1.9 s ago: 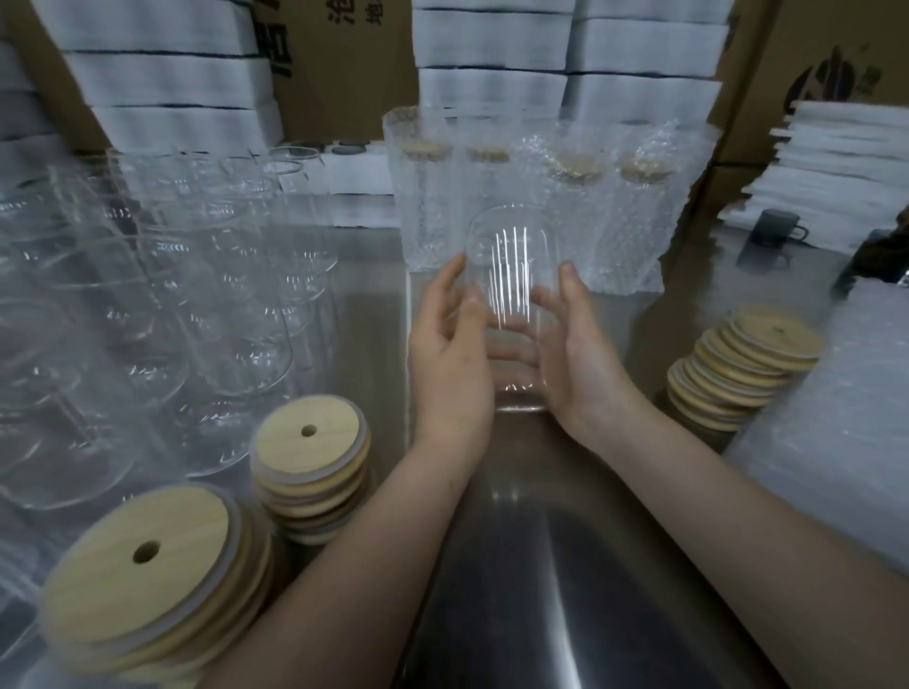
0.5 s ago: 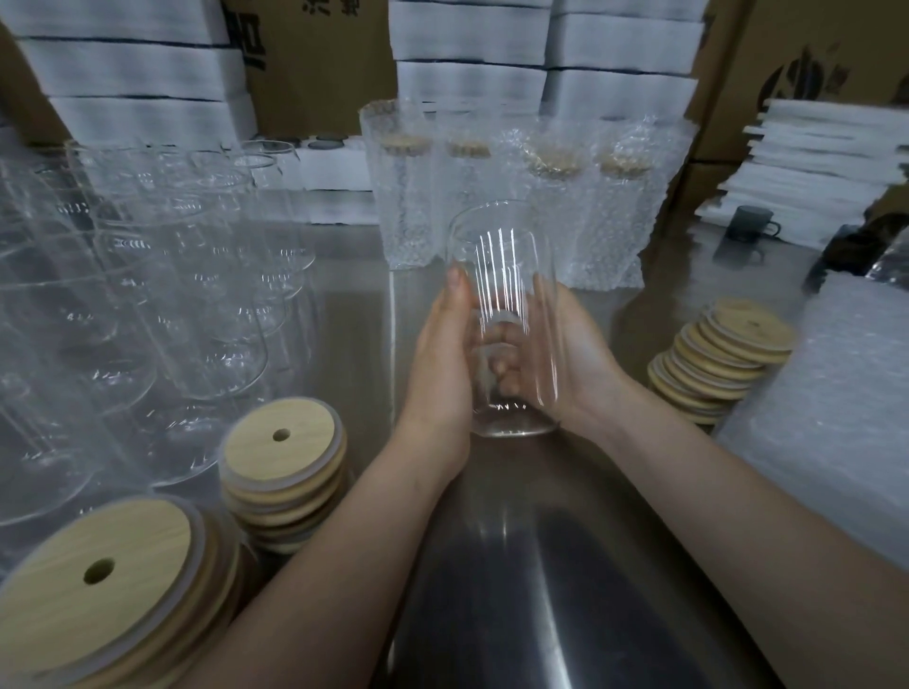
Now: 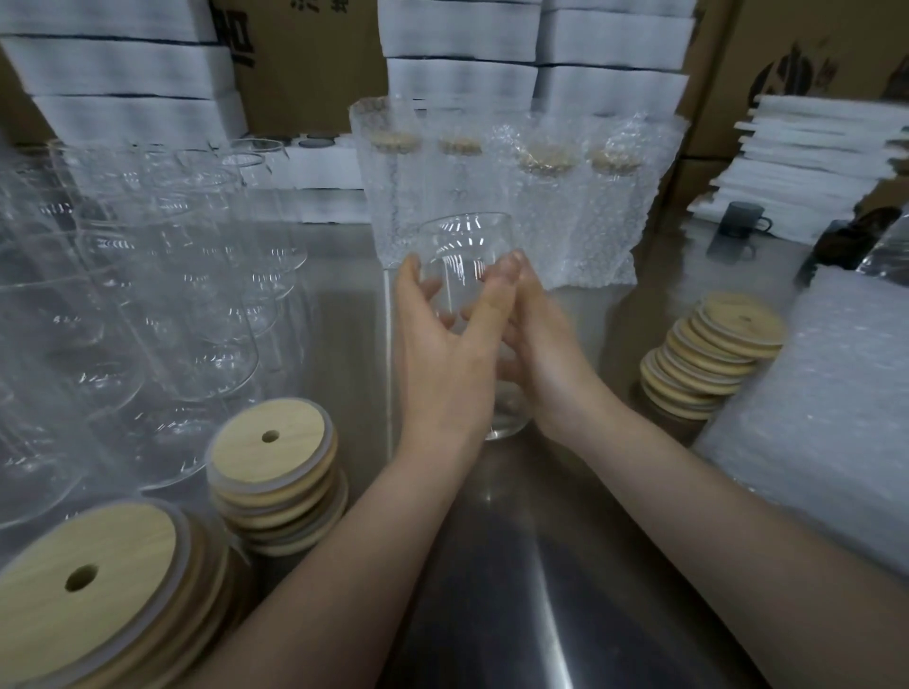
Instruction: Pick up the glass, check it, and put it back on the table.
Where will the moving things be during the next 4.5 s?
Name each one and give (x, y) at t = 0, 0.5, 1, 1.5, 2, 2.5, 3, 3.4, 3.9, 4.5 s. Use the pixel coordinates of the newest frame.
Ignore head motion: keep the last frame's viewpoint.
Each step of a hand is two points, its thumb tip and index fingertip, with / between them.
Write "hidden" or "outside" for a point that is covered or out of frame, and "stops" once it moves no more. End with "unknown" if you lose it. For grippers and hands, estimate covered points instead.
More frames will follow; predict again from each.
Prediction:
clear drinking glass: (476, 324) (494, 326) (484, 331) (480, 316) (498, 321) (488, 320) (496, 308) (497, 283) (475, 275) (466, 310)
left hand: (517, 256)/(432, 246) (474, 244)/(493, 257) (401, 275)/(417, 248) (515, 264)/(433, 239) (422, 257)/(464, 257) (410, 268)/(465, 278) (556, 285)/(463, 245) (558, 296)/(439, 200) (531, 326)/(465, 208) (463, 341)/(506, 245)
right hand: (511, 242)/(459, 273) (508, 270)/(489, 295) (524, 252)/(447, 291) (526, 235)/(463, 270) (505, 278)/(493, 282) (534, 254)/(453, 290) (565, 254)/(514, 262) (566, 217)/(510, 194) (497, 263)/(528, 224) (541, 252)/(535, 260)

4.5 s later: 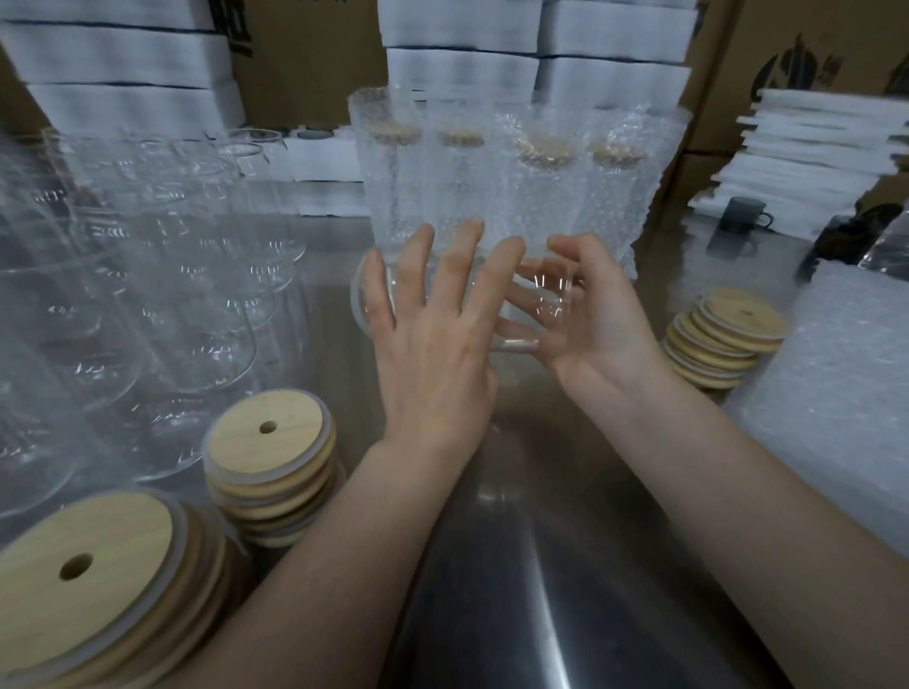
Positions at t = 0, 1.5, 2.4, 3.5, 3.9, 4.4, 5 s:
clear drinking glass: (462, 301) (452, 291) (419, 293) (443, 309) (445, 315) (417, 293) (420, 290)
left hand: (458, 333)/(501, 235) (489, 329)/(460, 221) (362, 253)/(413, 285) (376, 272)/(460, 274) (379, 278)/(478, 283) (358, 239)/(383, 273) (470, 257)/(351, 218)
right hand: (538, 243)/(532, 251) (555, 224)/(540, 250) (437, 331)/(455, 255) (435, 376)/(452, 251) (464, 279)/(475, 263) (546, 252)/(532, 233) (645, 298)/(701, 273)

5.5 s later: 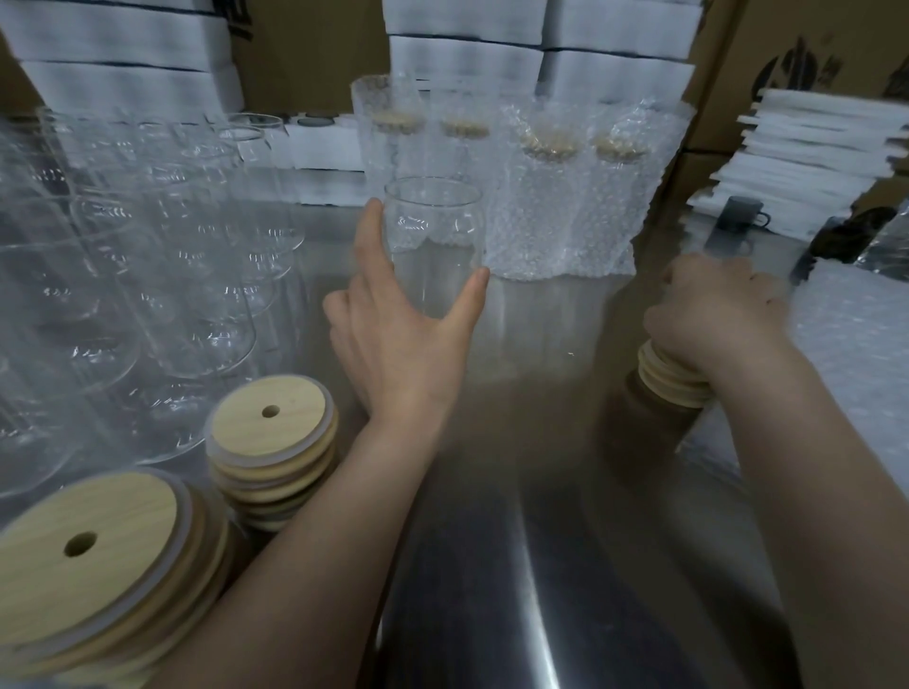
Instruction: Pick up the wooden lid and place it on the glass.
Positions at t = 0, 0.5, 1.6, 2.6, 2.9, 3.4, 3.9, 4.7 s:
clear drinking glass: (433, 277) (412, 272) stops
round wooden lid: hidden (581, 284) (553, 299) (544, 300) (536, 303) (521, 290) (524, 282) (488, 295)
left hand: (483, 264)/(367, 199) (460, 263)/(343, 200) (533, 320)/(559, 260) (535, 316)/(539, 305) (525, 326)/(544, 265) (503, 268)/(499, 262) (501, 277)/(484, 226) (525, 271)/(472, 267)
right hand: (676, 317)/(680, 285) (571, 228)/(559, 241) (556, 260)/(493, 262) (557, 258)/(511, 273) (540, 255)/(493, 275) (533, 233)/(487, 270) (544, 231)/(501, 273) (517, 241)/(495, 286)

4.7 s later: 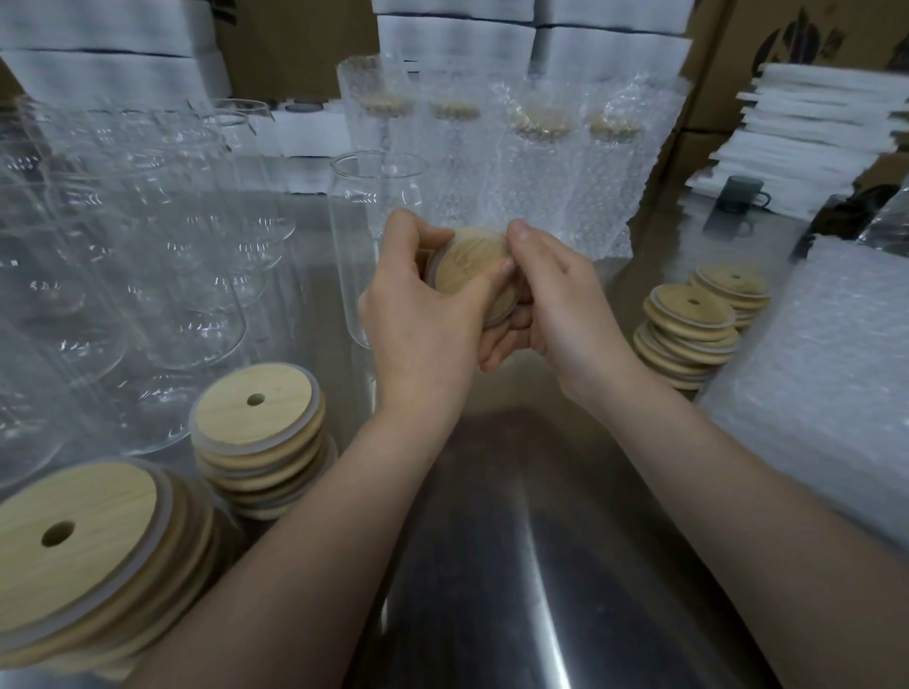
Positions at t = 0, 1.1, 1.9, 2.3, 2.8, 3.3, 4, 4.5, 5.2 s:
clear drinking glass: (378, 251) (378, 251) (461, 254) (464, 257) (464, 260) (461, 261) (442, 249) (382, 254) (372, 257)
round wooden lid: (473, 276) (545, 243) (552, 206) (541, 211) (540, 217) (532, 219) (470, 180) (375, 164) (367, 162)
left hand: (514, 252)/(458, 249) (438, 281)/(319, 193) (433, 306)/(399, 220) (432, 312)/(404, 217) (431, 315)/(405, 216) (433, 317)/(405, 218) (469, 304)/(379, 240) (433, 284)/(334, 255) (503, 265)/(471, 178)
right hand: (505, 221)/(484, 268) (581, 220)/(524, 233) (543, 207)/(558, 141) (531, 226)/(529, 158) (527, 231)/(522, 164) (521, 229)/(516, 166) (661, 185)/(679, 128) (779, 283)/(790, 248) (789, 197)/(779, 116)

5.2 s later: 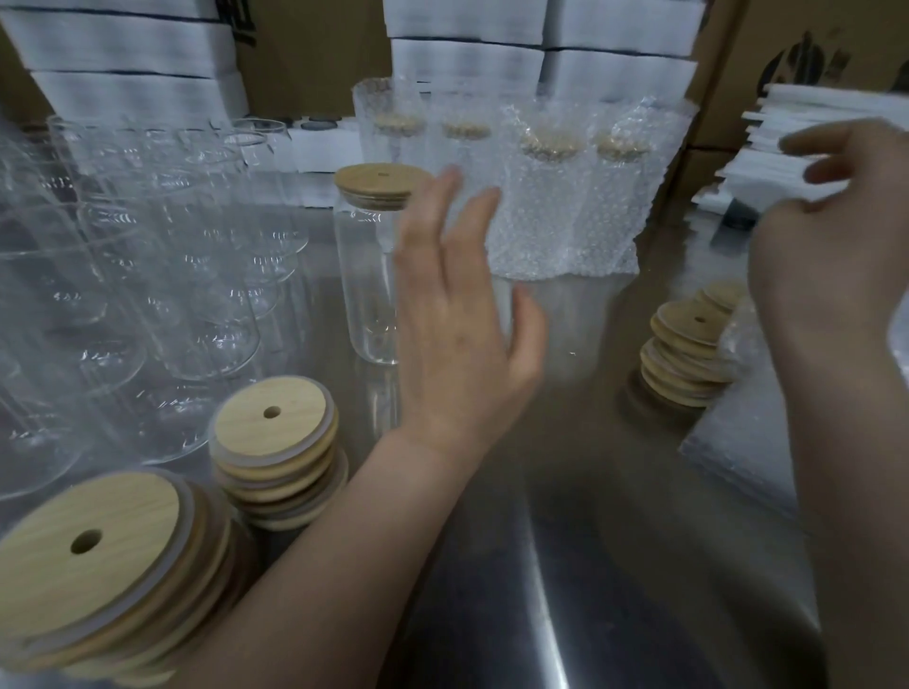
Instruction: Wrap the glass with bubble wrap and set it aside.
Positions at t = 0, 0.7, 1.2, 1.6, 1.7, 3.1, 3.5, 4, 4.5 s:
clear drinking glass: (384, 273) (384, 273) (384, 273) (384, 273) (384, 273) (470, 193) (565, 232) (582, 222) (563, 229)
round wooden lid: (384, 183) (384, 183) (384, 183) (384, 183) (384, 183) (579, 109) (639, 122) (664, 126) (651, 134)
bubble wrap bag: (810, 305) (583, 320) (525, 345) (533, 329) (533, 327) (499, 313) (508, 309) (498, 294) (494, 293)
left hand: (516, 284)/(486, 201) (561, 338)/(575, 321) (482, 275)/(493, 312) (528, 314)/(488, 279) (530, 324)/(490, 273) (476, 277)/(480, 338) (450, 274)/(475, 331) (465, 263)/(468, 329) (503, 334)/(441, 241)
right hand: (798, 221)/(787, 142) (599, 235)/(595, 202) (491, 347)/(470, 281) (545, 306)/(515, 251) (554, 289)/(521, 250) (524, 142)/(550, 134) (592, 163)/(651, 112) (574, 182)/(668, 140) (570, 184)/(665, 141)

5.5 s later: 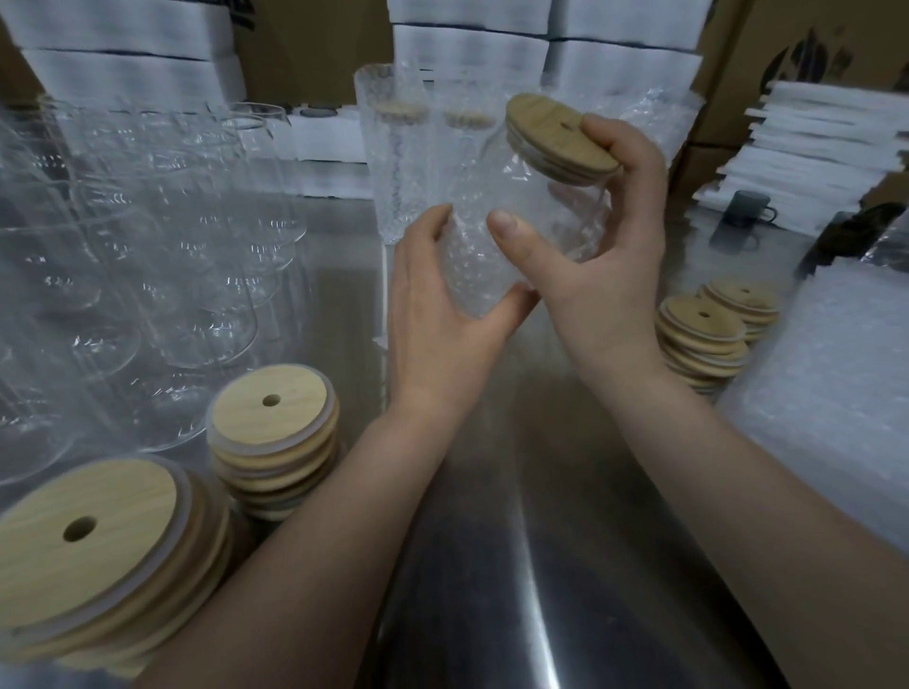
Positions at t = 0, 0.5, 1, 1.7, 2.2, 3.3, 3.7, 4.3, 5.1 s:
clear drinking glass: (511, 234) (486, 255) (481, 268) (544, 259) (536, 254) (513, 272) stops
round wooden lid: (561, 138) (507, 192) (482, 163) (574, 156) (554, 153) (510, 174) (514, 183) (521, 183) (526, 184)
bubble wrap bag: (480, 263) (482, 262) (483, 263) (549, 239) (543, 226) (524, 239) (519, 239) (516, 244) (509, 243)
left hand: (534, 280)/(448, 212) (526, 253)/(449, 190) (506, 212)/(429, 181) (547, 256)/(468, 204) (559, 378)/(504, 279) (545, 365)/(456, 245) (558, 374)/(472, 250) (546, 380)/(464, 252) (496, 238)/(470, 239)
right hand: (502, 217)/(579, 141) (494, 222)/(531, 185) (501, 210)/(507, 145) (543, 206)/(591, 159) (534, 205)/(584, 139) (516, 226)/(586, 156) (520, 346)/(526, 249) (530, 370)/(532, 255) (568, 187)/(557, 156)

